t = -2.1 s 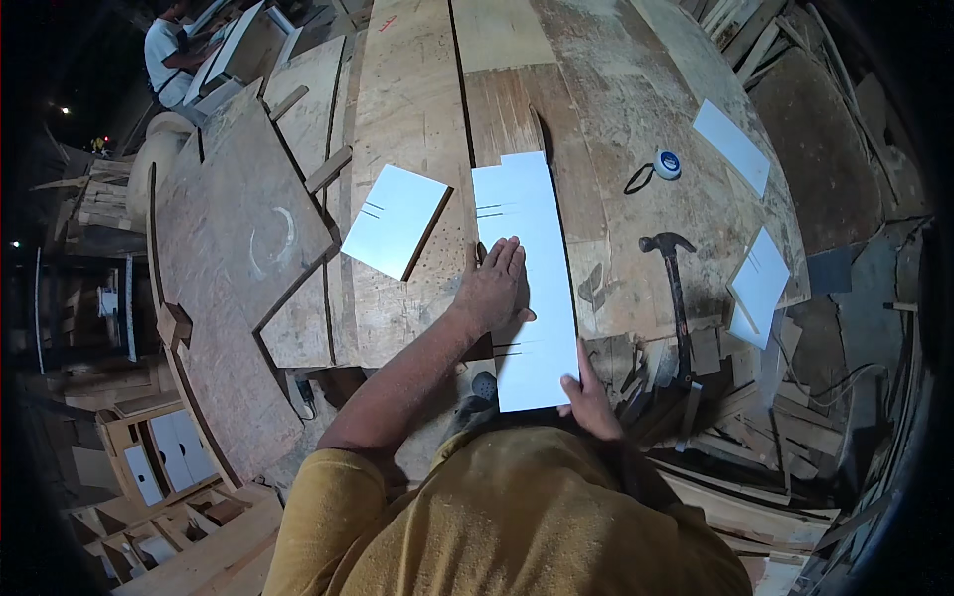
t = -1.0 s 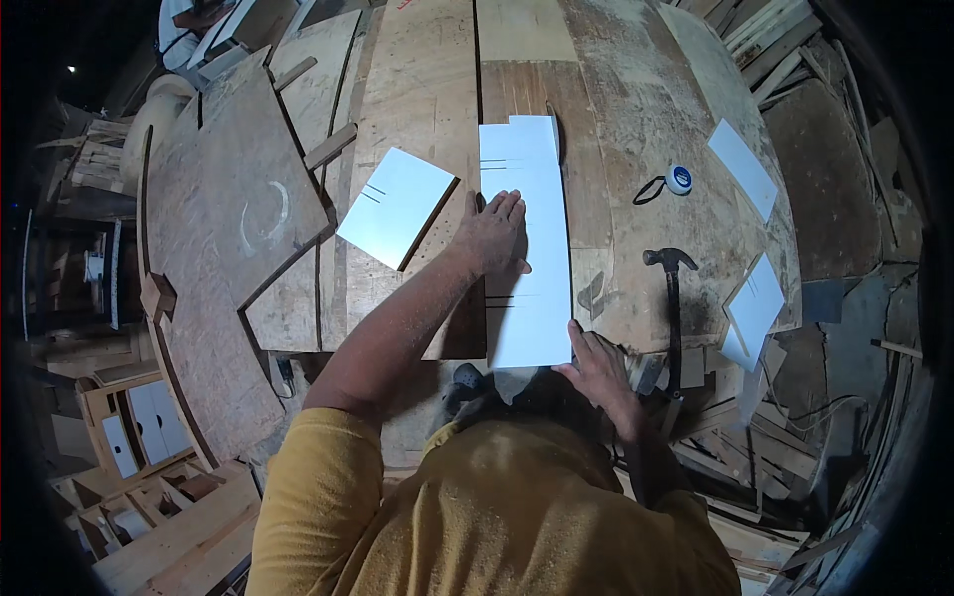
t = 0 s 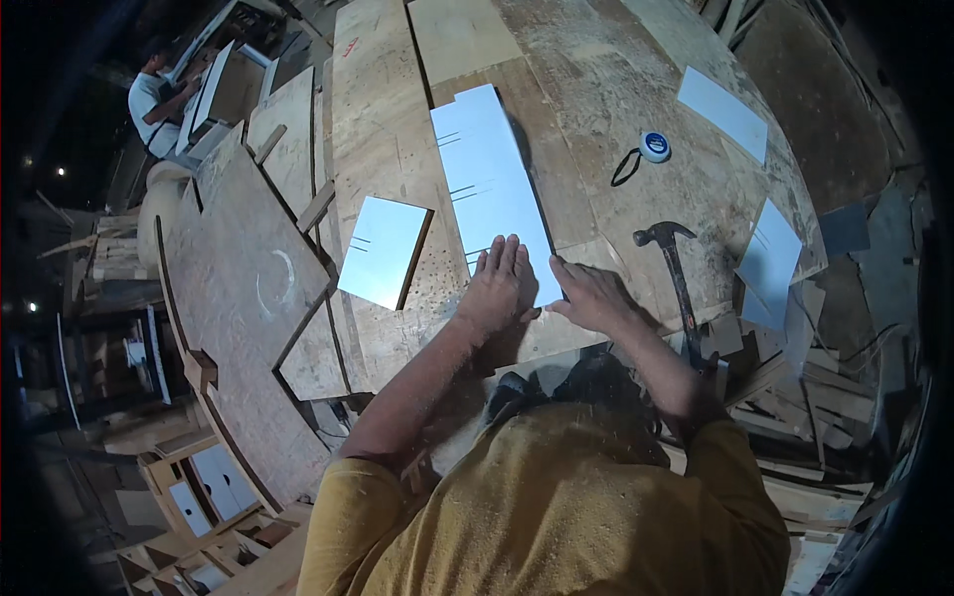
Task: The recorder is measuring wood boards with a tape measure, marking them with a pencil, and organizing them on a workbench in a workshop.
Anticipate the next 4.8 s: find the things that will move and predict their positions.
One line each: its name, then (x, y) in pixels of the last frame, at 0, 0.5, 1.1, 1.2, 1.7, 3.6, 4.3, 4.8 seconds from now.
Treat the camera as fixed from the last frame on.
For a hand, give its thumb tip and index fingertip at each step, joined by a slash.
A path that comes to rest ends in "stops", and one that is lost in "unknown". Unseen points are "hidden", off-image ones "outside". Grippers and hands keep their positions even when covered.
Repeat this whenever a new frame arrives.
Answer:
long notched white board: (490, 194) (483, 174) (486, 148) (485, 144) hidden (452, 56) (419, 12) (324, 93)
left hand: (530, 311)/(518, 247) (519, 285)/(504, 219) (520, 243)/(504, 182) (519, 236)/(502, 178) unknown
right hand: (554, 308)/(557, 258) (558, 287)/(563, 245) (588, 277)/(588, 251) (589, 276)/(590, 250) (592, 274)/(592, 252) (587, 294)/(590, 275) (596, 311)/(600, 295) (605, 282)/(600, 269)

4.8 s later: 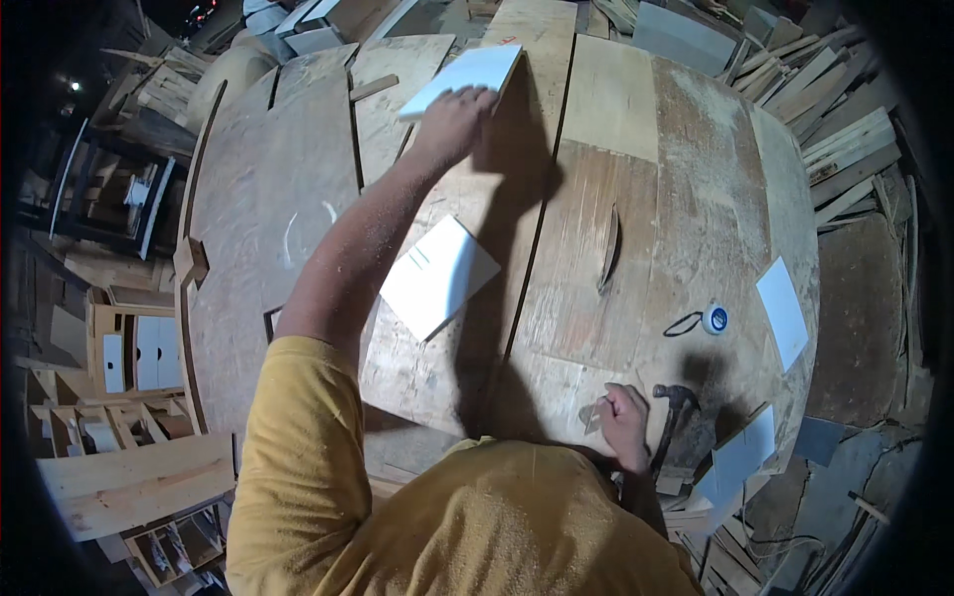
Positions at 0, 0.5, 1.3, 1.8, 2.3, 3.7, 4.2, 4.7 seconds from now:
long notched white board: (462, 79) (436, 123) (352, 189) (352, 193) (332, 238) stops
claw hammer: (668, 429) (668, 429) (689, 427) (726, 414) (628, 410) (343, 329) (327, 329) (559, 377)
left hand: (485, 112)/(492, 98) (425, 192)/(434, 162) (323, 281)/(328, 254) (318, 290)/(318, 263) (496, 439)/(512, 403) (421, 382)/(374, 368) (418, 382)/(370, 368) (415, 387)/(368, 368)
right hand: (609, 405)/(611, 392) (655, 451)/(670, 435) (680, 450)/(679, 453) (714, 441)/(712, 441) (626, 446)/(624, 433) (360, 311)/(349, 309) (344, 311)/(351, 305) (572, 412)/(582, 402)

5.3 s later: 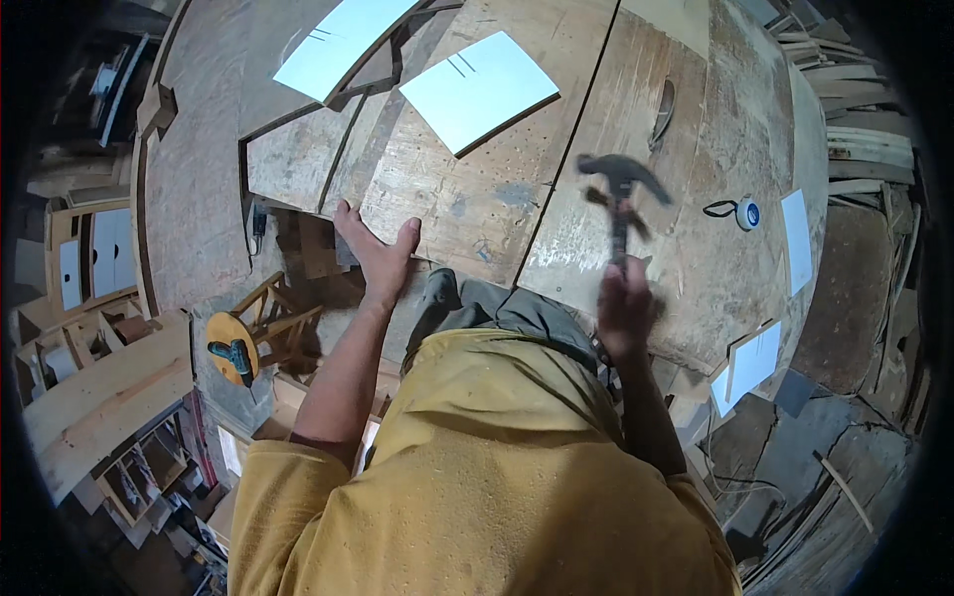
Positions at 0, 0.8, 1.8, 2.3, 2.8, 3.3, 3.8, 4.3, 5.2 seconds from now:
small square white board: (479, 92) (479, 92) (604, 192) (605, 226) (594, 197) (603, 162) (613, 138) (624, 103) (634, 61)
claw hammer: (620, 216) (581, 223) (704, 323) stops
left hand: (414, 223)/(353, 202) (414, 224)/(353, 206) (582, 256)/(557, 163) (573, 315)/(590, 248) (563, 246)/(586, 197) (574, 209)/(595, 163) (585, 182)/(606, 137) (602, 143)/(621, 102) (611, 98)/(628, 62)
right hand: (608, 268)/(609, 273) (589, 264)/(594, 266) (611, 285)/(619, 250) (621, 261)/(641, 232) (594, 275)/(611, 239) (608, 233)/(622, 211) (635, 250)/(650, 230) (652, 263)/(664, 248) (653, 269)/(665, 252)

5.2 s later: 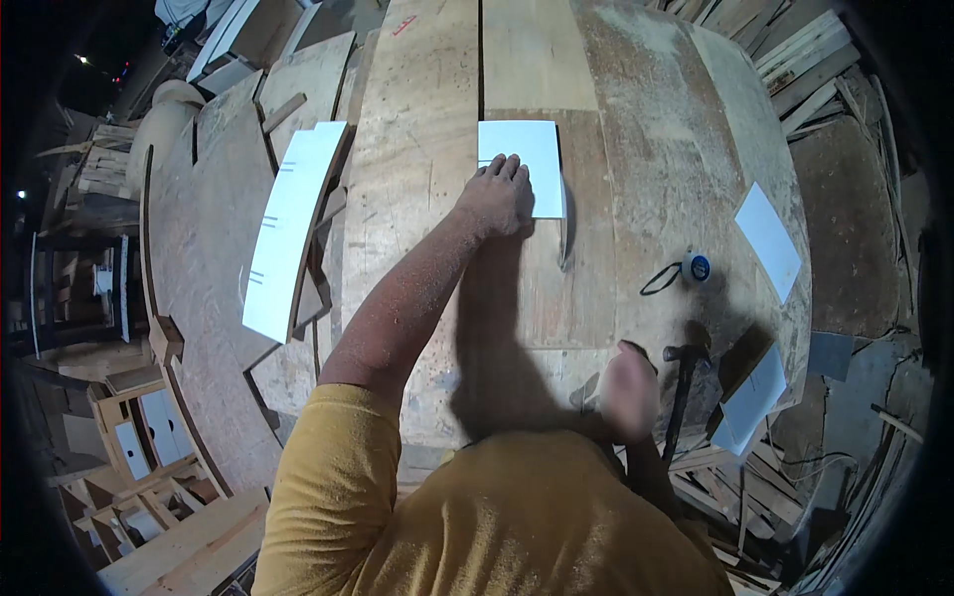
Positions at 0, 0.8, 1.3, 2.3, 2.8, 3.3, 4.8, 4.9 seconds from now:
long notched white board: (291, 228) (291, 228) (291, 228) (291, 235) (495, 393) (519, 416) (524, 351) (523, 344)
small square white board: (520, 168) (513, 82) (375, 147) (354, 256) stops
left hand: (518, 217)/(519, 166) (554, 102)/(512, 66) (354, 161)/(354, 164) (260, 271)/(273, 281) (464, 452)/(477, 465) (513, 467)/(509, 433) (512, 389)/(509, 323) (515, 384)/(509, 316)
right hand: (616, 365)/(622, 345) (597, 396)/(604, 382) (619, 363)/(620, 350) (576, 434)/(588, 417) (524, 491)/(549, 456) (541, 487)/(561, 458) (547, 463)/(568, 420) (546, 457)/(567, 411)

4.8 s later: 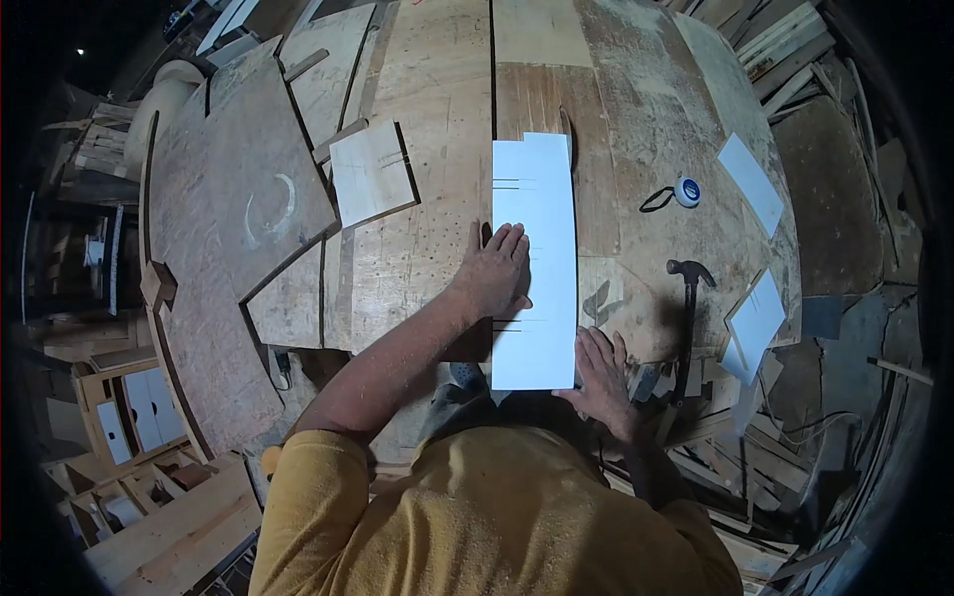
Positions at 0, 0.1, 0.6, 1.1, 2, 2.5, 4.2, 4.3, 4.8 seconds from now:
long notched white board: (535, 261) (534, 254) (534, 220) (534, 196) (531, 138) (532, 114) (492, 25) (490, 24) (372, 25)
left hand: (524, 304)/(520, 236) (526, 298)/(520, 229) (536, 340)/(545, 283) (541, 311)/(545, 252) (543, 242)/(543, 181) (543, 213)/(542, 153) (519, 54)/(502, 52) (516, 47)/(502, 46) (344, 40)/(343, 37)
right hand: (560, 393)/(580, 339) (559, 386)/(578, 330) (564, 349)/(581, 290) (564, 316)/(582, 259) (597, 307)/(614, 271) (609, 306)/(617, 271) (584, 314)/(587, 303) (582, 315)/(585, 303) (744, 358)/(758, 358)

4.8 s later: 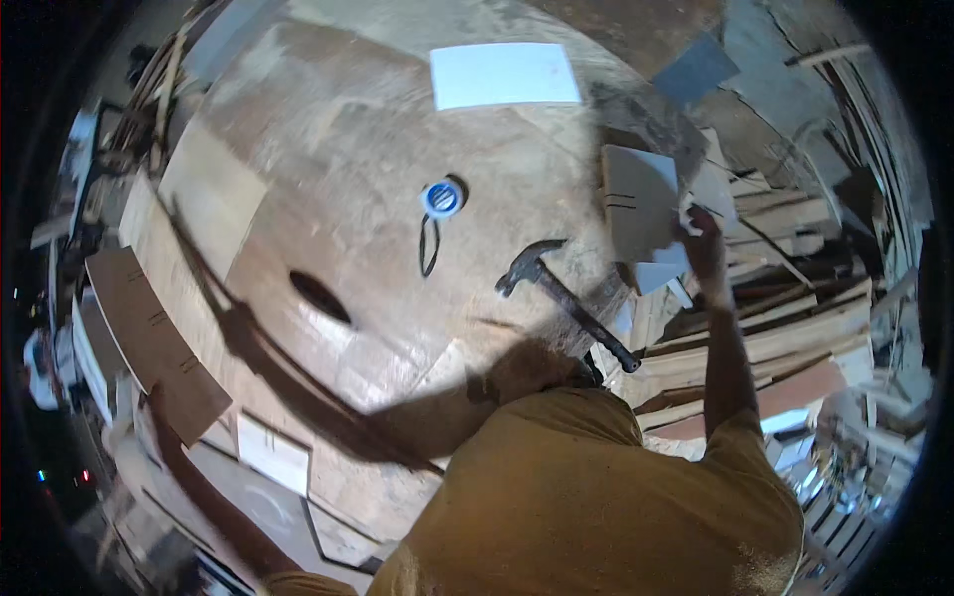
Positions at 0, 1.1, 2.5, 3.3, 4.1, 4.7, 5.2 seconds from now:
long notched white board: (153, 343) (281, 461) stops
small square white board: (642, 204) (429, 414) (363, 376) (330, 343) (306, 316) (280, 287) (235, 243)
left hand: (157, 383)/(154, 375) (477, 459)/(432, 435) (402, 400)/(360, 378) (366, 369)/(326, 349) (346, 347)/(300, 322) (318, 323)/(275, 295) (266, 271)/(239, 249)
right hand: (669, 230)/(683, 209) (421, 358)/(411, 333) (467, 371)/(435, 338) (475, 372)/(450, 340) (476, 374)/(453, 344) (482, 373)/(462, 345) (471, 387)/(454, 362)

